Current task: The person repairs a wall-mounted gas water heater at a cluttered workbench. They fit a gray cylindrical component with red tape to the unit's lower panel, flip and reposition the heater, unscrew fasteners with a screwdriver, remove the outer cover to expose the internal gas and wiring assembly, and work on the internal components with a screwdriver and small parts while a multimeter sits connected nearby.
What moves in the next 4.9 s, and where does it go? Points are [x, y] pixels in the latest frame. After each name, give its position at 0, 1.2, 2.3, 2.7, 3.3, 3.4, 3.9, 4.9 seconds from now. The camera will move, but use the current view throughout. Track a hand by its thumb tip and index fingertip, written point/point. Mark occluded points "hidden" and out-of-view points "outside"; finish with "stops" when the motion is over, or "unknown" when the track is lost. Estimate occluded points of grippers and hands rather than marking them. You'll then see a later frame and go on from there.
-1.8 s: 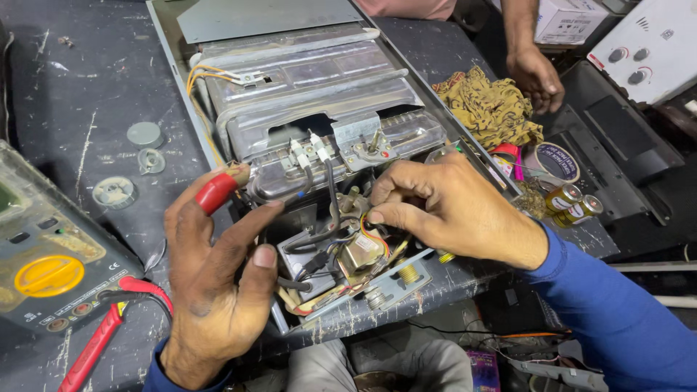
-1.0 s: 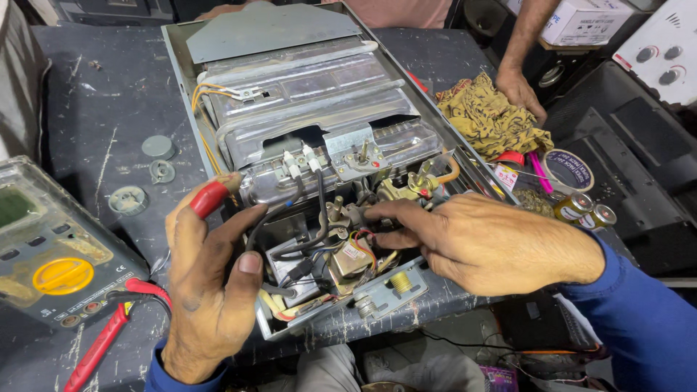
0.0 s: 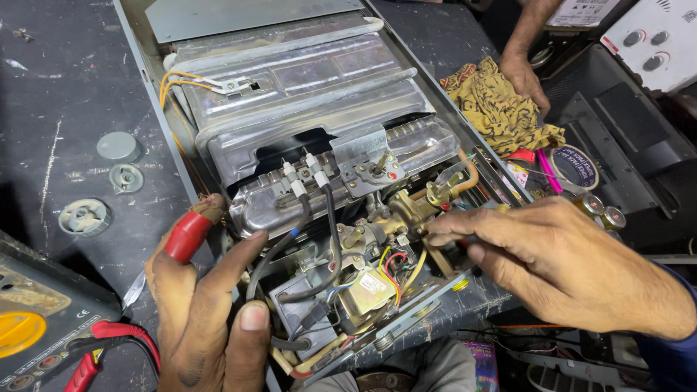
left hand: [250, 296]/[252, 232] [250, 302]/[225, 213] [251, 290]/[219, 207] [248, 289]/[215, 199] [249, 288]/[219, 196] [249, 286]/[223, 196] [253, 277]/[253, 207] [298, 320]/[287, 309]
right hand: [476, 266]/[428, 222] [459, 261]/[426, 229] [440, 263]/[411, 220] [435, 258]/[420, 229] [455, 275]/[452, 240] [480, 266]/[484, 241] [493, 279]/[501, 272] [550, 239]/[547, 223]

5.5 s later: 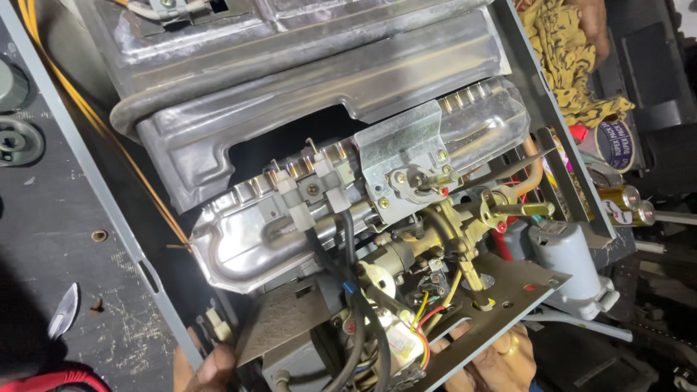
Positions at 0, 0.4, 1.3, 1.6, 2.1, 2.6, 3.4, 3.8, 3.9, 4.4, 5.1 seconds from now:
open gray gas water heater: [343, 147] [344, 147] [360, 138] stops
red-handled screwdriver: hidden hidden hidden [505, 270] [442, 350] [450, 349] [462, 362] [461, 361] [457, 359] [446, 347] [443, 355]
left hand: [217, 334]/[193, 319] outside/[180, 370] [263, 357]/[134, 323] [276, 375]/[143, 328] [286, 387]/[155, 335] outside/[156, 335] [298, 380]/outside [297, 374]/outside [298, 376]/outside [298, 377]/outside [288, 366]/outside
right hand: [457, 316]/[465, 304] [423, 304]/[437, 300] [515, 229]/[530, 213] [512, 306]/[514, 272] [457, 364]/[458, 322] [459, 384]/[441, 322] outside/[448, 320] outside/[442, 321] [475, 389]/[440, 318] [474, 359]/[430, 303] [467, 373]/[426, 311]

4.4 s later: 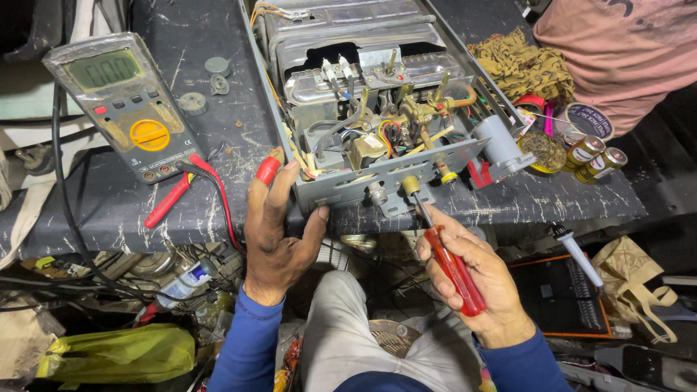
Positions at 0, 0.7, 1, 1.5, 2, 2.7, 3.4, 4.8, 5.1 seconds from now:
red-handled screwdriver: [437, 242] [435, 249] [430, 243] [425, 263] [394, 276] [396, 288] [433, 257] [449, 256] [450, 282]
left hand: [320, 209]/[291, 163] [316, 207]/[288, 162] [312, 210]/[284, 163] [312, 215]/[274, 170] [298, 221]/[265, 183] [305, 226]/[265, 193] [324, 213]/[290, 171] [321, 217]/[289, 166] [280, 185]/[272, 152]
right hand: [454, 240]/[425, 212] [449, 251]/[423, 221] [447, 251]/[420, 221] [449, 263]/[420, 238] [414, 264]/[392, 252] [408, 284]/[392, 284] [446, 235]/[412, 238] [459, 250]/[427, 253] [470, 284]/[457, 287]

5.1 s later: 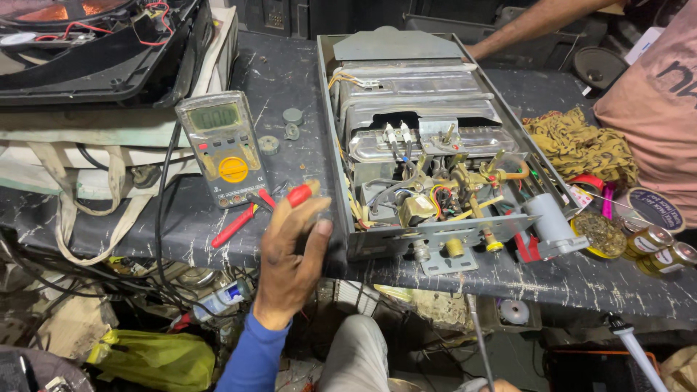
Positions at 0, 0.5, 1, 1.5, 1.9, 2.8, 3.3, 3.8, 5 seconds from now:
red-handled screwdriver: [484, 354] [528, 352] [454, 358] [477, 333] [467, 187] [451, 143] [528, 162] [470, 190] [474, 231]
thin wires with small connector: hidden hidden hidden [390, 183] [368, 173] [390, 160] [416, 172] [419, 195] [406, 197]
left hand: [332, 228]/[330, 199] [355, 215]/[357, 204] [354, 220]/[365, 202] [365, 193]/[367, 181] [346, 183]/[350, 163] [361, 179]/[376, 147] [415, 180]/[416, 170] [414, 200]/[420, 182] [398, 198]/[409, 192]
right hand: [506, 361]/[491, 361] [526, 368]/[514, 377] [463, 371]/[452, 381] [469, 331]/[457, 334] [444, 219]/[452, 187] [417, 160]/[431, 131] [487, 158]/[486, 149] [444, 198]/[434, 191] [478, 243]/[476, 216]

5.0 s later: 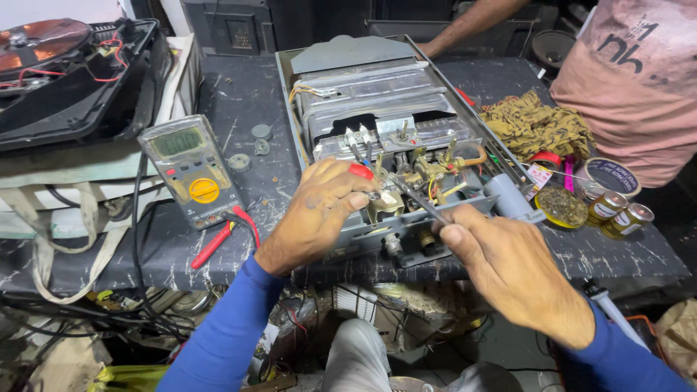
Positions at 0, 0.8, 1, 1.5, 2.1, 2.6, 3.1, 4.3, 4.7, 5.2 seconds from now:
red-handled screwdriver: [440, 219] [504, 242] [503, 240] [504, 245] [506, 238] [510, 223] [503, 226] stops
thin wires with small connector: [374, 195] [373, 200] [373, 200] [377, 202] [376, 198] [371, 193] [357, 190] stops
left hand: [362, 197]/[374, 190] [361, 200]/[373, 193] [363, 200]/[374, 195] [365, 201]/[376, 195] [368, 199]/[366, 190] [372, 197]/[372, 181] [341, 256]/[326, 209] [343, 261]/[304, 197] stops
right hand: [445, 230]/[441, 205] [462, 250]/[414, 199] [459, 249]/[411, 199] [457, 250]/[412, 203] [417, 223]/[382, 177] [408, 206]/[386, 175] [414, 208]/[391, 174] stops

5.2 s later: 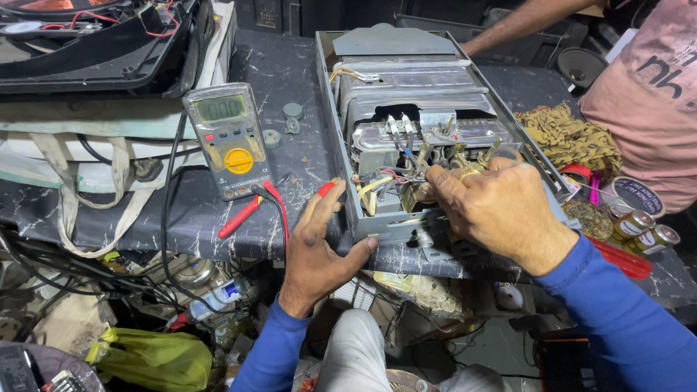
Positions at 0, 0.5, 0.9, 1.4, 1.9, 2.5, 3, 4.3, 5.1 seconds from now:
red-handled screwdriver: [536, 229] [538, 229] [546, 229] [547, 218] [554, 221] [500, 229] [477, 239] [463, 253] [461, 241]
thin wires with small connector: [404, 177] [404, 177] [404, 177] [404, 177] [404, 177] [396, 178] [388, 191] [389, 217] [392, 219]
left hand: [372, 243]/[342, 179] [373, 242]/[341, 181] [367, 233]/[326, 177] [369, 175]/[368, 151] [372, 175]/[375, 157] [387, 184]/[393, 167] [382, 196]/[383, 179] [379, 215]/[384, 212] [382, 221]/[383, 211]
right hand: [451, 205]/[432, 170] [454, 205]/[435, 170] [458, 197]/[440, 167] [437, 174]/[439, 158] [442, 181]/[439, 157] [417, 174]/[416, 170] [401, 181]/[405, 201] [397, 227]/[405, 225] [403, 228]/[403, 229]

